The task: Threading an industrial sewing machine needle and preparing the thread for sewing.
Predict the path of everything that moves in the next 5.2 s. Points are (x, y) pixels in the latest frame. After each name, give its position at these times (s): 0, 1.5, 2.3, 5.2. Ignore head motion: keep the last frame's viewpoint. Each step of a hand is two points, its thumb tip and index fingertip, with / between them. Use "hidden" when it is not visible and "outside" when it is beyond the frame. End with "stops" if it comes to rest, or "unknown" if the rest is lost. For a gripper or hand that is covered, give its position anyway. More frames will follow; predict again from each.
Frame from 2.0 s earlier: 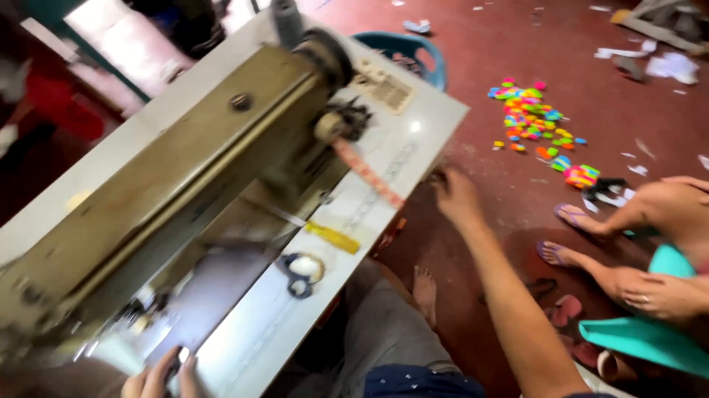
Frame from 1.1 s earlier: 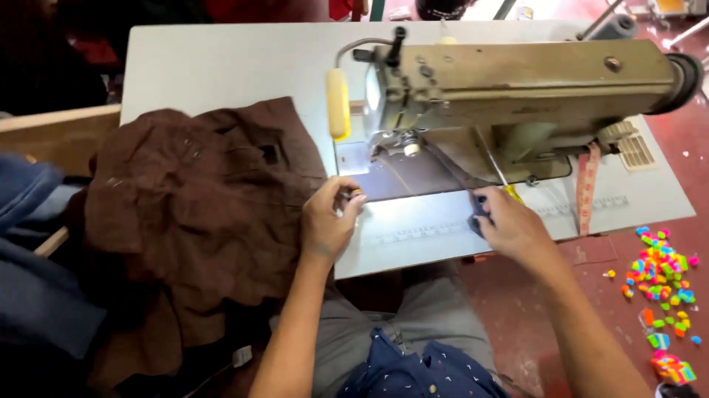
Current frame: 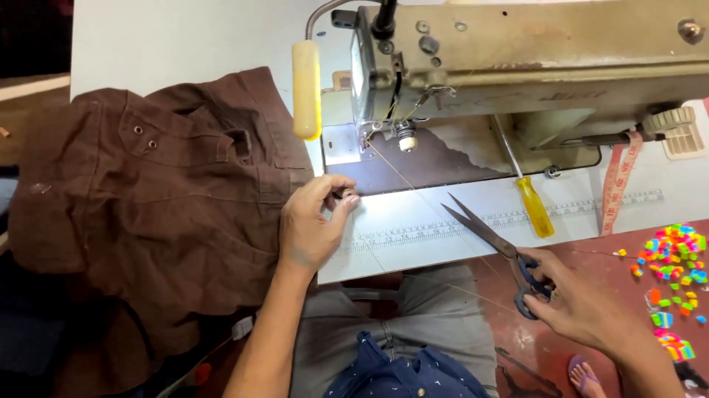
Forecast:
large scissors with dark blue handles: (504, 248) (475, 182) (495, 171) (495, 171)
small metal bobbin with yellow thread: (347, 193) (348, 190) (396, 224) (423, 281)
left hand: (352, 197)/(354, 190) (353, 194)/(357, 185) (396, 229)/(392, 215) (422, 280)/(423, 268)
right hand: (529, 301)/(521, 256) (486, 227)/(492, 200) (400, 232)/(401, 224) (545, 352)/(560, 271)

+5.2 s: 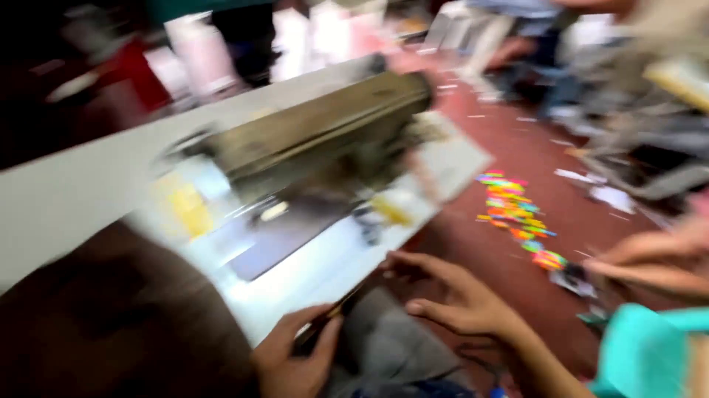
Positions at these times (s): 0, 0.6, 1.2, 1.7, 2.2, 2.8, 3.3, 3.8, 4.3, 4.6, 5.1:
small metal bobbin with yellow thread: (332, 313) (225, 343) (295, 309) (291, 301) (285, 303) (292, 307) (284, 306) (291, 308) (290, 313) (275, 306) (292, 311)
left hand: (331, 313)/(327, 304) (231, 348)/(219, 338) (295, 316)/(291, 305) (292, 306)/(284, 298) (286, 310)/(280, 300) (292, 312)/(290, 304) (287, 314)/(281, 303) (289, 314)/(286, 305) (291, 318)/(289, 308) (277, 312)/(273, 305) (290, 319)/(293, 308)
right hand: (420, 303)/(401, 252) (266, 341)/(261, 351) (295, 297)/(299, 308) (300, 311)/(300, 316) (305, 305)/(307, 310) (294, 298)/(295, 304) (293, 294)/(298, 298) (304, 313)/(302, 320) (296, 290)/(297, 293) (310, 332)/(304, 335) (293, 297)/(295, 302)

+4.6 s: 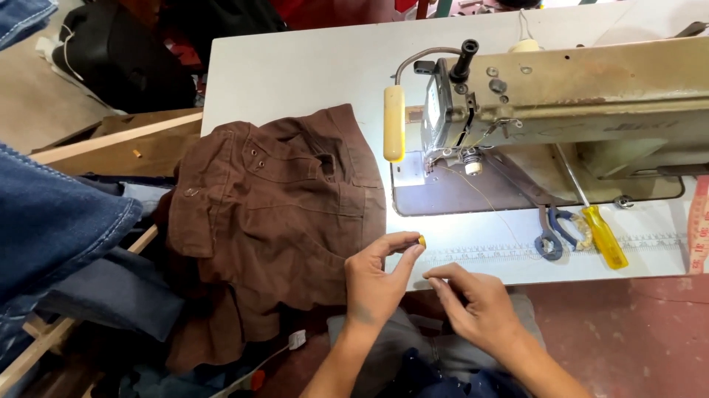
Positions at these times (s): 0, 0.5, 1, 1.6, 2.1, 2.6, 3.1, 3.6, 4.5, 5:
small metal bobbin with yellow thread: (421, 241) (433, 256) (427, 242) (429, 252) (426, 247) (418, 239) (431, 259) (426, 249) (426, 256) (430, 243)
left hand: (420, 247)/(419, 238) (427, 261)/(435, 255) (424, 248)/(425, 238) (424, 257)/(426, 247) (422, 254)/(425, 243) (416, 246)/(416, 235) (427, 264)/(432, 256) (422, 254)/(420, 245) (422, 257)/(427, 250) (428, 247)/(428, 238)
right hand: (435, 283)/(429, 281) (439, 243)/(437, 248) (443, 270)/(441, 263) (435, 270)/(430, 271) (448, 250)/(443, 250) (437, 290)/(431, 290) (439, 245)/(436, 248) (437, 258)/(436, 257) (432, 245)/(438, 249) (440, 258)/(440, 261)

